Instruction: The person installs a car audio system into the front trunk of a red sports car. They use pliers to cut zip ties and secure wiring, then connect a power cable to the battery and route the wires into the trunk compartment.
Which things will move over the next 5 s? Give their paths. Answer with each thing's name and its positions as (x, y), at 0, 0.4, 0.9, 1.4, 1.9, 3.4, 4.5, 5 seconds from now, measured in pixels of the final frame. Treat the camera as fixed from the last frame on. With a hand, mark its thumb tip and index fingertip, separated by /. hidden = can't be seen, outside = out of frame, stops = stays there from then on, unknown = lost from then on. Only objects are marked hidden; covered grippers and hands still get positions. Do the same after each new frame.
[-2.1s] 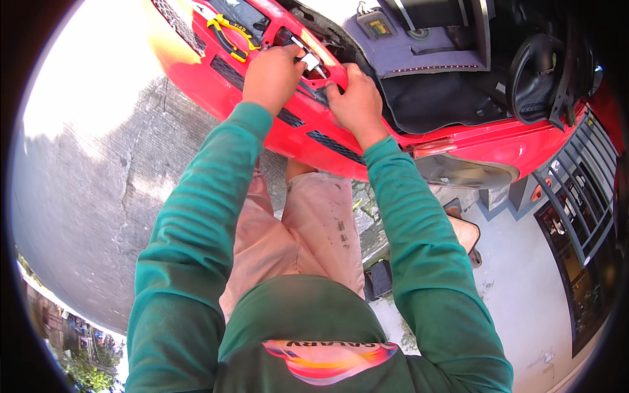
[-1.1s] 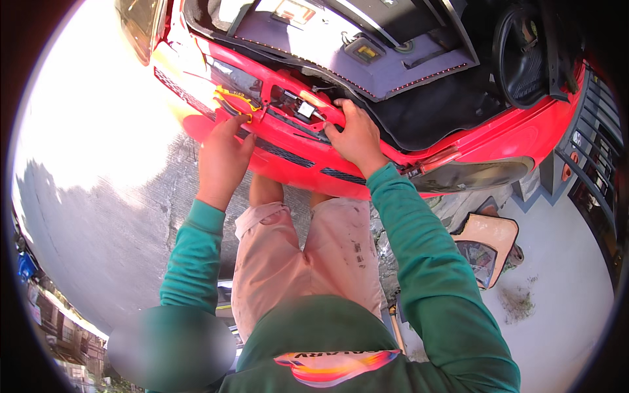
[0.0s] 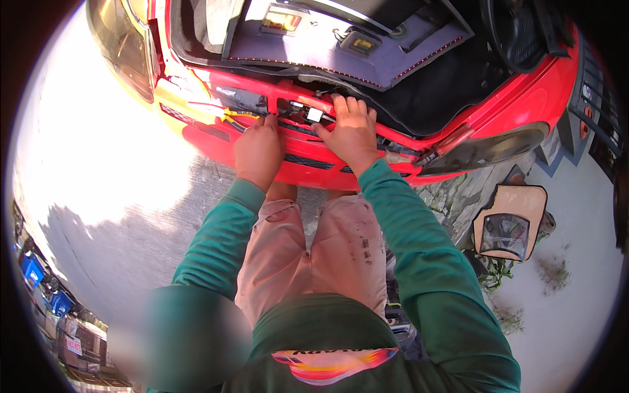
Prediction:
left hand: (277, 132)/(272, 127) (278, 117)/(275, 116) (282, 120)/(273, 114) (255, 117)/(249, 110) (228, 125)/(223, 118) (241, 150)/(237, 142) (282, 162)/(278, 151) (290, 164)/(283, 152)
right hand: (320, 126)/(335, 97) (318, 124)/(333, 98) (343, 105)/(342, 95) (332, 99)/(336, 100) (335, 102)/(338, 105) (337, 101)/(346, 111) stops

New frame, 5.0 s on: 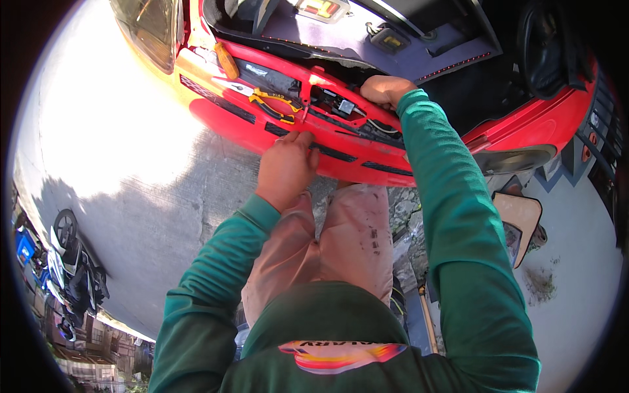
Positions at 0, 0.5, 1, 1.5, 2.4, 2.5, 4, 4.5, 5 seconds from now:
left hand: (315, 153)/(309, 140) (311, 147)/(302, 133) (318, 130)/(308, 125) (314, 120)/(308, 120) (341, 133)/(329, 119) (346, 137)/(333, 120) (367, 121)/(341, 95) (367, 124)/(339, 99) (368, 127)/(340, 105)
right hand: (365, 95)/(371, 107) (365, 96)/(371, 105) (359, 91)/(376, 105) (334, 74)/(336, 78) (339, 62)/(334, 68) (340, 62)/(335, 67) (333, 66)/(340, 72) stops

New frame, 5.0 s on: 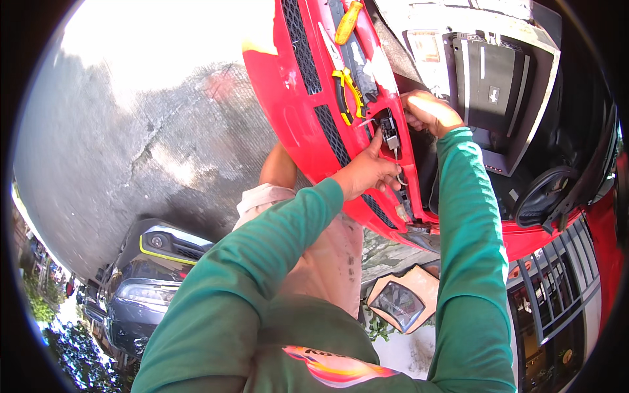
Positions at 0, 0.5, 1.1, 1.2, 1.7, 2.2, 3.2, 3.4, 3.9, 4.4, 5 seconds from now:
black carpet trunk liner: (430, 182) (430, 182) (430, 182) (430, 182) (430, 182) (430, 182) (430, 182) (430, 182) (430, 182) (430, 182) (446, 193)
left hand: (398, 171)/(377, 133) (354, 211)/(363, 188) (291, 228)/(282, 187) (290, 225)/(281, 184) (284, 222)/(275, 179) (281, 219)/(275, 180) (281, 219)/(275, 179) (281, 219)/(275, 178) (281, 219)/(276, 178) (274, 213)/(272, 170) (407, 97)/(429, 82)
right hand: (401, 104)/(402, 113) (396, 104)/(399, 115) (401, 106)/(403, 113) (399, 106)/(402, 114) (399, 110)/(401, 116) (397, 97)/(398, 105) (388, 99)/(385, 108) (388, 101)/(396, 110) (388, 99)/(392, 110) (417, 128)/(408, 127) (404, 148)/(406, 137)

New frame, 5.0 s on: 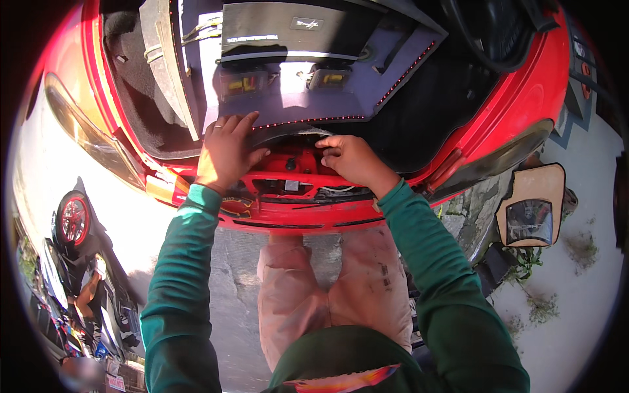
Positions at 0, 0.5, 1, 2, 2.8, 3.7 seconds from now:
bent metal wrench: hidden hidden hidden (488, 47) hidden (338, 177)
left hand: (261, 146)/(255, 116) (257, 137)/(252, 121) (262, 137)/(253, 123) (257, 173)/(249, 154) (305, 208)/(298, 184) (306, 186)/(303, 163)
right hand: (323, 159)/(319, 146) (306, 174)/(311, 169) (311, 172)/(319, 175) (497, 49)/(503, 47) (462, 104)/(458, 87) (358, 188)/(351, 171)

